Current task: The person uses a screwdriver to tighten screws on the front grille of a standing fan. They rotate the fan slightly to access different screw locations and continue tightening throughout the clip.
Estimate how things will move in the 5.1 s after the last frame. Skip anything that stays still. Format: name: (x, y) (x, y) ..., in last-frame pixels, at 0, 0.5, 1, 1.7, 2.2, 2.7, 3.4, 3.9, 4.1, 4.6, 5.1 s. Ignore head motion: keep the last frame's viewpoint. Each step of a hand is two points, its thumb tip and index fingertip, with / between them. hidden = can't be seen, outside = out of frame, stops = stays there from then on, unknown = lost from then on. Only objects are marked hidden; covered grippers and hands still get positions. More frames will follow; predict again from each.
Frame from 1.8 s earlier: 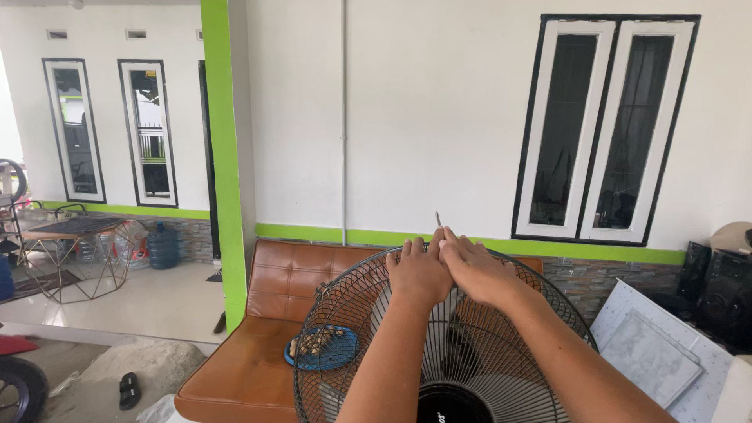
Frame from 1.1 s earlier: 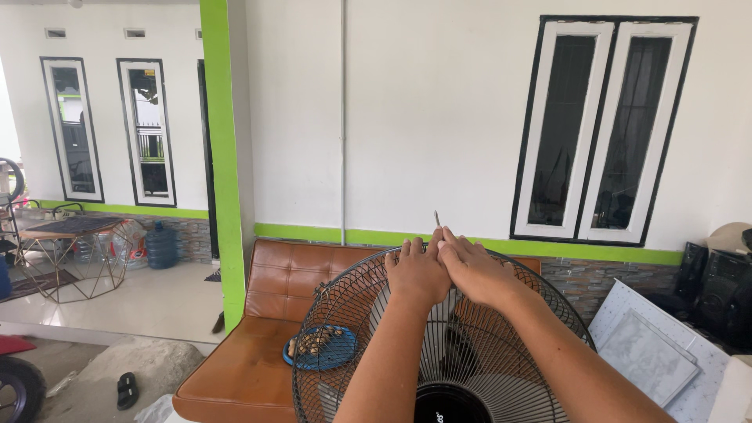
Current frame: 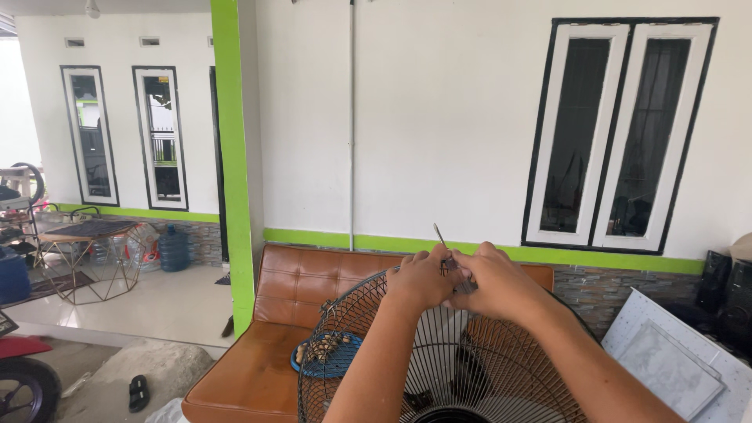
black standing fan with wire grille: (456, 367) (461, 362) (454, 340) (462, 299) (449, 291) (443, 291) (452, 295) (462, 301) (461, 298) (457, 300) (454, 299)
screwdriver with red collar and clear handle: (451, 258) (450, 260) (418, 249) (402, 255) (404, 254) (406, 257) (406, 255) (408, 254) (407, 254) stops
left hand: (468, 273)/(446, 256) (453, 272)/(438, 248) (366, 279)/(350, 254) (362, 299)/(360, 294) (364, 299)/(365, 298) (363, 299)/(366, 300) (365, 296)/(369, 298) stops
right hand: (452, 312)/(463, 271) (456, 280)/(456, 250) (430, 266)/(431, 251) (422, 255)/(406, 252) (430, 249)/(411, 243) (425, 252)/(411, 249) (430, 254)/(406, 248) (429, 250)/(406, 242) (428, 254)/(408, 245) (428, 256)/(407, 252) (427, 260)/(410, 253)

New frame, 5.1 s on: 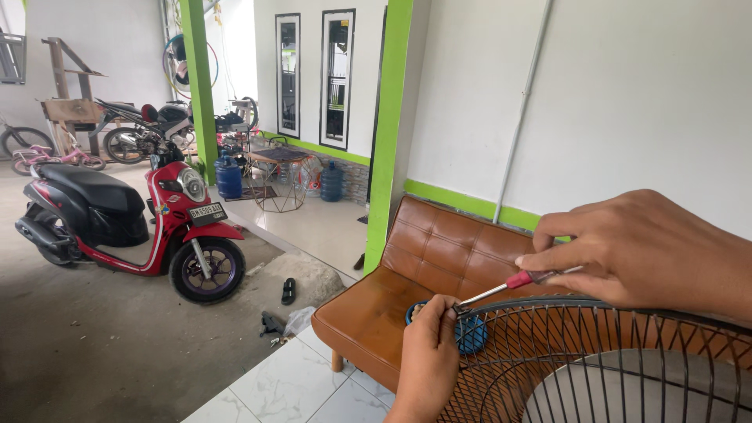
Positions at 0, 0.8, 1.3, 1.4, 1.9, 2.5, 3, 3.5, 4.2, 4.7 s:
black standing fan with wire grille: (593, 370) (579, 367) (580, 375) (582, 375) (573, 383) (581, 387) (574, 384) (575, 385) (578, 389) (571, 394)
screwdriver with red collar and clear handle: (521, 280) (512, 293) (526, 299) (524, 301) (517, 310) (515, 310) (515, 307) (524, 314) (521, 325) (508, 322)
left hand: (451, 308)/(458, 311) (445, 317)/(453, 313) (451, 324)/(456, 324) (449, 324)/(456, 322) (454, 339)/(459, 338) (454, 345)/(452, 340) stops
right hand: (560, 296)/(534, 275) (546, 300)/(530, 284) (559, 294)/(554, 288) (549, 303)/(551, 302) (542, 327)/(513, 291) (543, 322)/(544, 311) (535, 316)/(533, 311) (542, 322)/(542, 315) (519, 338)/(534, 333) (532, 348)/(512, 307)

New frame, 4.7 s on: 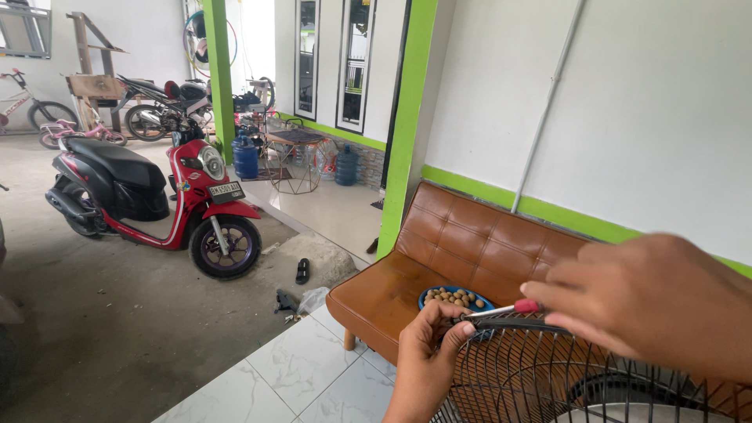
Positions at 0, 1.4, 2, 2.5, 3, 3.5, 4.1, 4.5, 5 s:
black standing fan with wire grille: (587, 380) (574, 393) (588, 395) (572, 397) (566, 394) (548, 398) (550, 399) (544, 404) (543, 402)
screwdriver with red collar and clear handle: (529, 307) (540, 329) (550, 331) (530, 327) (547, 334) (531, 339) (526, 337) (537, 354) (544, 346)
left hand: (471, 328)/(467, 320) (479, 339)/(474, 337) (483, 349)/(466, 342) (472, 346)/(459, 332) (478, 355)/(467, 343) (473, 355)/(463, 343) (472, 352)/(456, 343) (475, 359)/(461, 348) (477, 362)/(463, 347)
right hand: (553, 332)/(533, 292) (575, 352)/(553, 322) (570, 337)/(579, 347) (586, 339)/(538, 308) (584, 342)/(582, 336) (567, 358)/(541, 321) (568, 359)/(543, 332) (593, 382)/(551, 357) (590, 364)/(552, 326)

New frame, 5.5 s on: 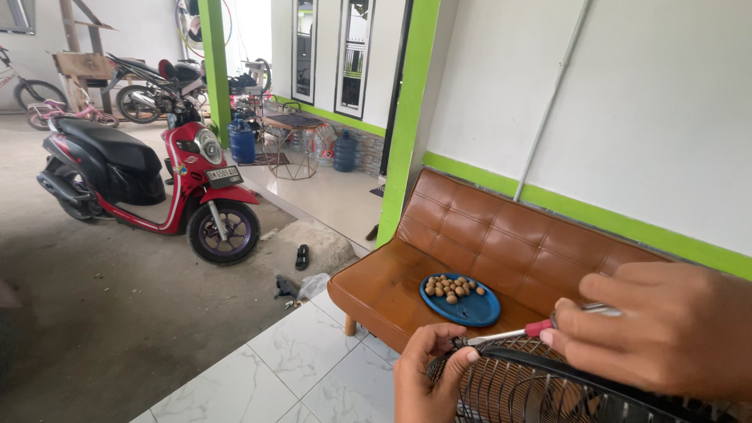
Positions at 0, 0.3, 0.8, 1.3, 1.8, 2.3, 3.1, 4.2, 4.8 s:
black standing fan with wire grille: (558, 390) (580, 384) (579, 380) (579, 380) (579, 380) (579, 380) (579, 380) (508, 380) (499, 387)
screwdriver with red collar and clear handle: (541, 329) (555, 294) (558, 334) (599, 277) (524, 333) (496, 317) (507, 331) (509, 334) (526, 365)
left hand: (477, 348)/(458, 334) (495, 350)/(461, 297) (500, 351)/(484, 354) (408, 332)/(409, 327) (428, 303)/(438, 300) (513, 324)/(514, 308) (400, 281)/(423, 256) (415, 362)/(426, 334) (441, 362)/(446, 354)
right hand: (583, 353)/(560, 332) (580, 317)/(564, 290) (591, 352)/(562, 320) (589, 288)/(571, 265) (526, 342)/(508, 330) (539, 335)/(526, 320) (535, 347)/(518, 328) (536, 352)/(514, 335) (551, 383)/(544, 369)

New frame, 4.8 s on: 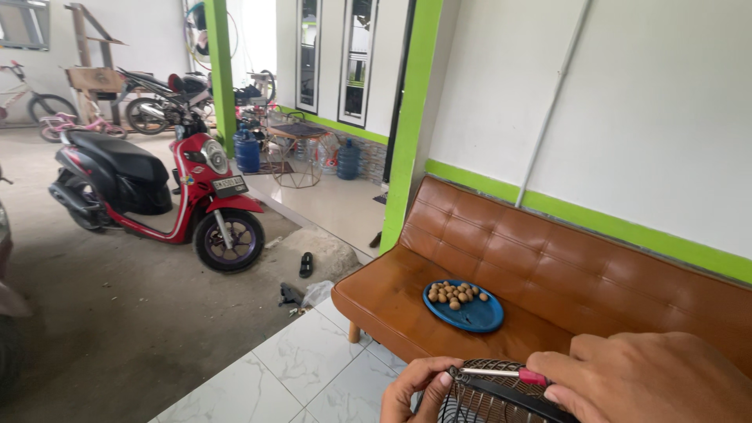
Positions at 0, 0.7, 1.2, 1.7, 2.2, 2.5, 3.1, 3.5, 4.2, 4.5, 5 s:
black standing fan with wire grille: (508, 399) outside outside outside outside outside outside outside outside outside outside
screwdriver with red collar and clear handle: (533, 377) (526, 388) (519, 389) (512, 396) (517, 407) (503, 416) (494, 403) (491, 399) (503, 419) (542, 420) outside
left hand: (448, 374)/(454, 366) (444, 375)/(453, 367) (449, 377)/(458, 366) (454, 386)/(455, 354) (498, 411)/(499, 387) outside/(497, 395) outside/(486, 391) outside/(484, 396) (458, 417)/(441, 375) outside/(448, 389) outside/(455, 397)
right hand: (559, 396)/(552, 382) (548, 414)/(538, 388) outside/(541, 388) outside/(530, 389) outside/(589, 414) outside outside/(554, 416) outside/(565, 399) outside (602, 400)/(613, 410) outside

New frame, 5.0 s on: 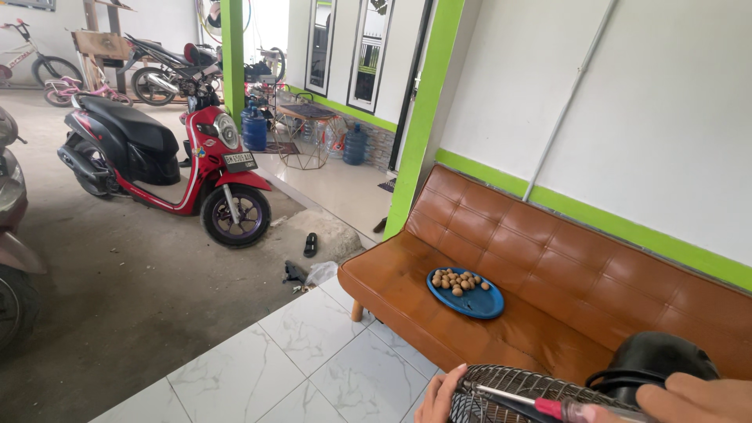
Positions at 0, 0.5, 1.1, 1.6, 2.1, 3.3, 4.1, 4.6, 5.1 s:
black standing fan with wire grille: (541, 402) (544, 405) (541, 411) (538, 419) (539, 416) outside (538, 417) outside outside
screwdriver with red collar and clear handle: (552, 409) (557, 415) (560, 412) (552, 404) (568, 398) (586, 402) (585, 398) (572, 399) (563, 398)
left hand: (466, 399)/(461, 367) (471, 405)/(467, 369) (476, 411)/(465, 367) (478, 422)/(465, 366) (480, 417)/(466, 361) outside/(478, 371) (487, 416)/(478, 366) outside/(471, 365) outside/(458, 367)
right hand: outside/(609, 409) outside/(619, 407) outside/(600, 404) outside/(569, 418) (612, 407)/(614, 395) (612, 393)/(628, 403) (628, 420)/(609, 391) outside/(577, 381) (608, 422)/(593, 408)

